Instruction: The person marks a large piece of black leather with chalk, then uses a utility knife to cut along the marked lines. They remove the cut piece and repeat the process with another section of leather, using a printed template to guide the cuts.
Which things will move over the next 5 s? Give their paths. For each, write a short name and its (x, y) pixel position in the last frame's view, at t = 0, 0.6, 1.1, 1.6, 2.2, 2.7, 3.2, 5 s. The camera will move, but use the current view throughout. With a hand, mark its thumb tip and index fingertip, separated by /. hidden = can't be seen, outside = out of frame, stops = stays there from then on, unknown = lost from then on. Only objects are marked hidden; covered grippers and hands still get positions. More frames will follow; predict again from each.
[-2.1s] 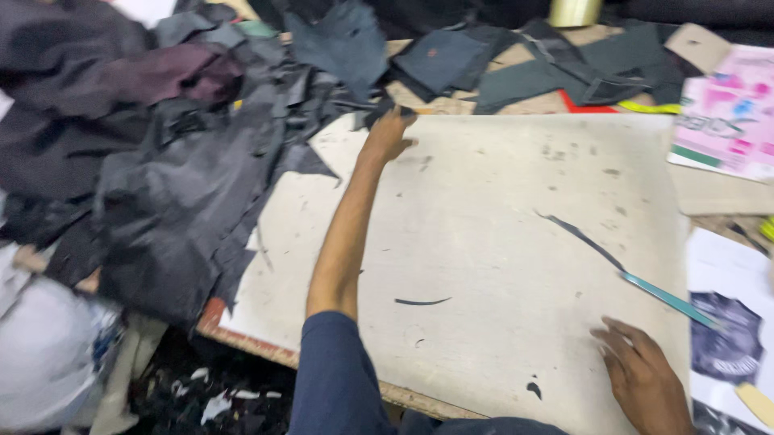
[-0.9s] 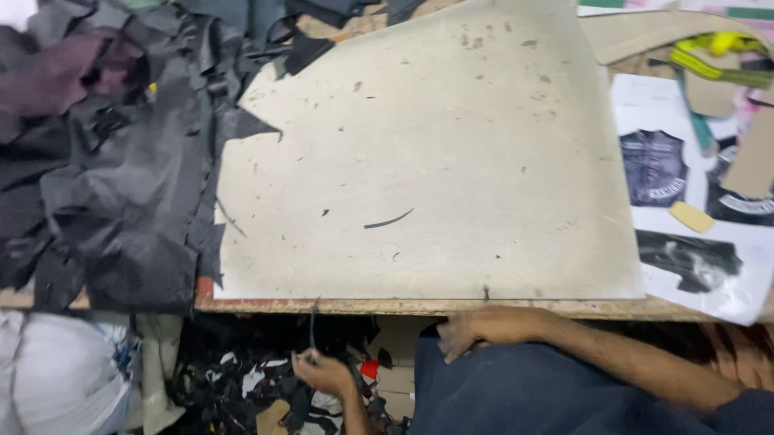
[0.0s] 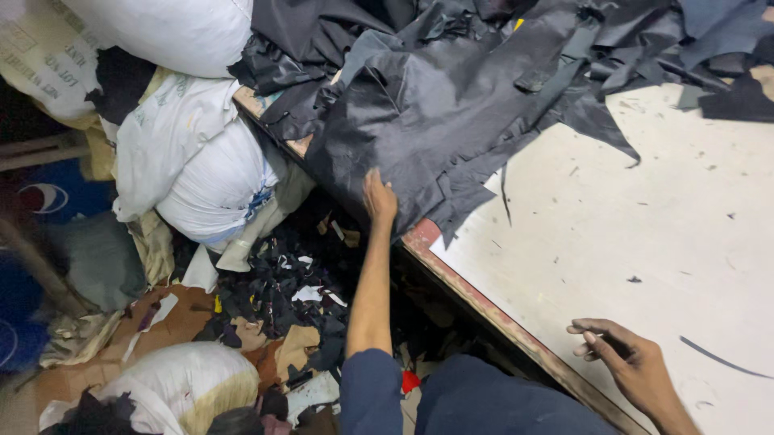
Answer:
long black leather piece: (466, 115) (463, 121) (608, 220) (690, 324) (702, 318) outside outside (696, 349)
left hand: (391, 180)/(376, 164) (377, 206)/(370, 207) (608, 284)/(626, 278) outside outside (599, 228)/(596, 225) (611, 108)/(604, 87) (468, 246)/(462, 243)
right hand: (588, 339)/(575, 325) (473, 323)/(466, 304) (623, 338)/(642, 287) outside outside unknown

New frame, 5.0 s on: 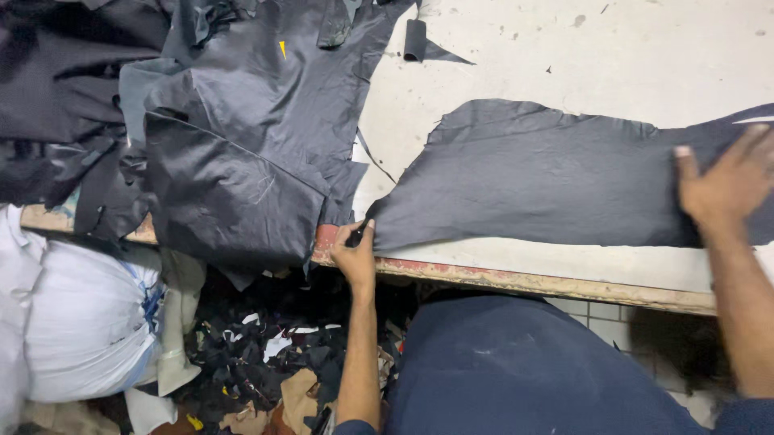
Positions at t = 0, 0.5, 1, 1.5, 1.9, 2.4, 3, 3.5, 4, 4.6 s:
long black leather piece: (580, 181) (594, 182) (689, 187) stops
left hand: (370, 222)/(363, 222) (404, 242)/(397, 229) (473, 127)/(468, 94) (564, 138)/(515, 116) outside (692, 196)/(689, 150) (706, 244)/(690, 150) (716, 246)/(667, 166) outside (747, 270)/(762, 260)
right hand: (672, 151)/(758, 126) (353, 257)/(353, 205) (443, 257)/(429, 208) outside outside outside (730, 253)/(699, 215) (733, 249)/(698, 214) (709, 142)/(707, 103) outside

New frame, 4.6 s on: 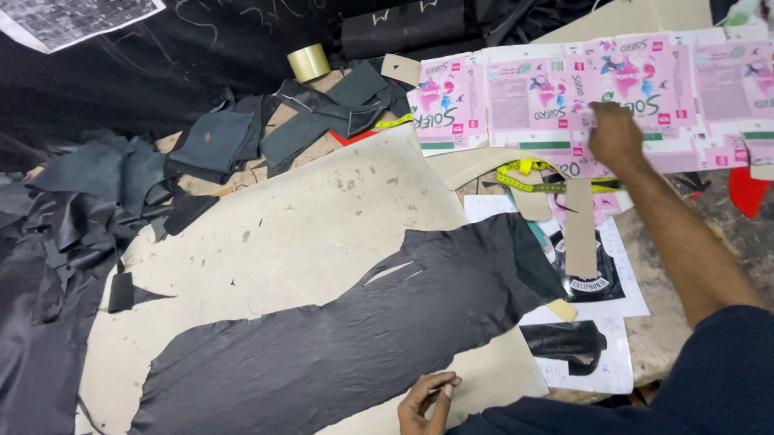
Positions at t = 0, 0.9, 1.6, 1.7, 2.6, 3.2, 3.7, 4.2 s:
green printed cardboard template: hidden hidden hidden hidden (302, 185) (295, 316) (313, 311) (305, 323)
pink printed cardboard template: (629, 91) (553, 103) (573, 134) stops
left hand: (448, 387)/(454, 373) (462, 362)/(465, 357) (458, 354)/(463, 349) (459, 352)/(465, 346) (390, 379)/(338, 349) (189, 432)/(179, 429) outside outside
right hand: (593, 128)/(589, 101) (540, 60)/(533, 40) (568, 54)/(561, 36) (570, 51)/(562, 33) (369, 284)/(333, 281) (337, 380)/(301, 381) (458, 304)/(464, 288) (458, 305)/(465, 296)

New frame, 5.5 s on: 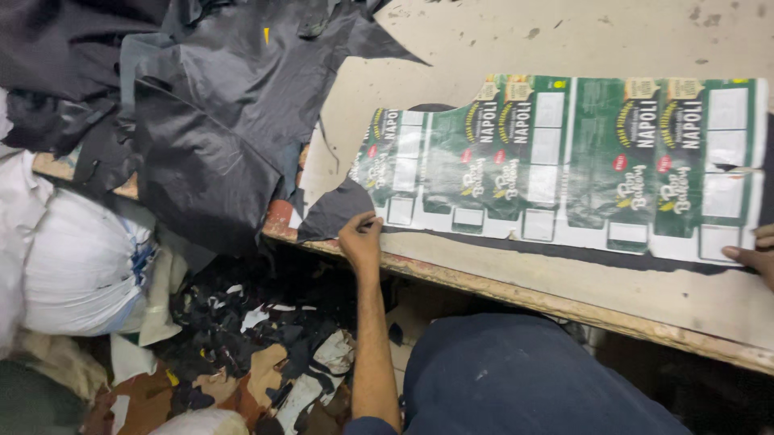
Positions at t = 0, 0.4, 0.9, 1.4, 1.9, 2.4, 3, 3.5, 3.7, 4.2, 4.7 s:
green printed cardboard template: (562, 163) (538, 161) (545, 160) stops
pale yellow chalk: hidden hidden outside outside (713, 260) (543, 241) (419, 228) (322, 219) (332, 224) (768, 188) (654, 252)
left hand: (381, 220)/(372, 213) (371, 216)/(363, 211) (377, 212)/(372, 199) (435, 207)/(391, 212) (456, 217)/(384, 190) (455, 214)/(383, 189) (435, 186)/(396, 185) (445, 184)/(405, 174) (445, 182)/(404, 171) (434, 182)/(388, 171) (589, 223)/(537, 195)
right hand: (710, 258)/(745, 246) (719, 257)/(743, 236) outside outside (735, 270)/(722, 253) (559, 246)/(551, 235) (411, 223)/(407, 215) (324, 220)/(320, 212) (342, 230)/(341, 222) (768, 201)/outside (681, 261)/(671, 246)

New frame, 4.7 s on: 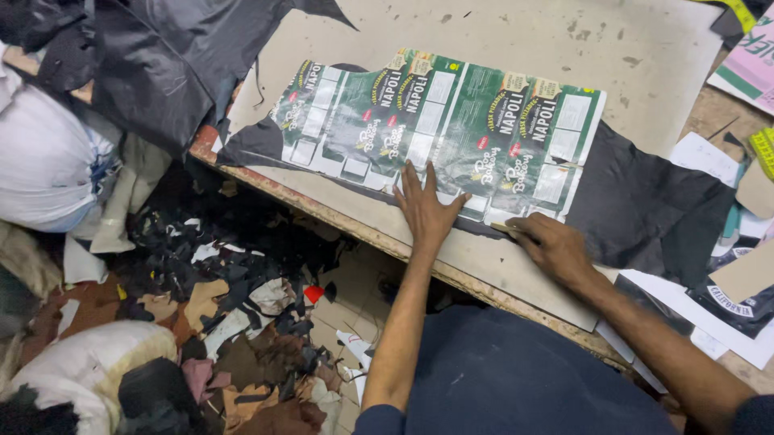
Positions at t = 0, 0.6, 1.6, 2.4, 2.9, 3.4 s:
green printed cardboard template: (435, 133) (435, 133) (435, 133) (451, 141) (440, 70) (446, 81)
left hand: (465, 197)/(427, 164) (450, 196)/(417, 149) (457, 189)/(424, 153) (312, 152)/(291, 144) (307, 98)/(296, 92) (308, 104)/(297, 103)
right hand: (519, 237)/(516, 224) (455, 217)/(450, 208) (541, 201)/(579, 162) (554, 225)/(591, 194) unknown

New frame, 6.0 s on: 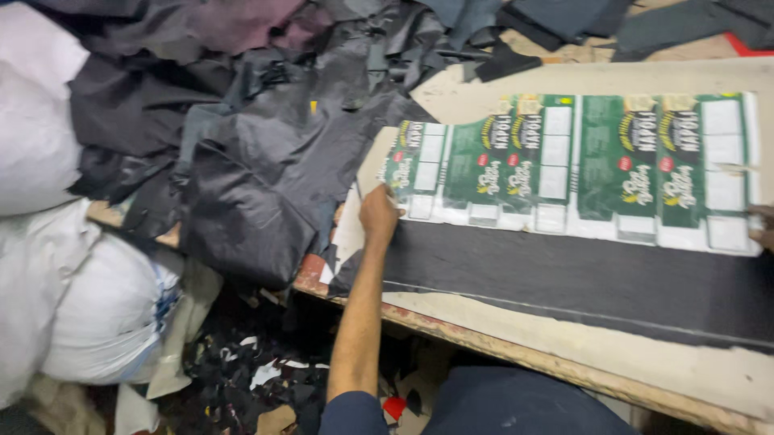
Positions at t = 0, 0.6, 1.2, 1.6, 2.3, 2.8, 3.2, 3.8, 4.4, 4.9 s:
pale yellow chalk: hidden outside outside (652, 306) (405, 225) (480, 232) (579, 243) outside (656, 343) (728, 316)
left hand: (403, 207)/(389, 192) (402, 222)/(413, 209) (401, 209)/(417, 206) (401, 241)/(414, 211) (400, 245)/(417, 195) (395, 243)/(417, 219) (391, 243)/(414, 219) (386, 242)/(410, 218) (384, 231)/(407, 219) (406, 232)/(413, 218)
right hand: (732, 225)/(737, 206) outside outside unknown

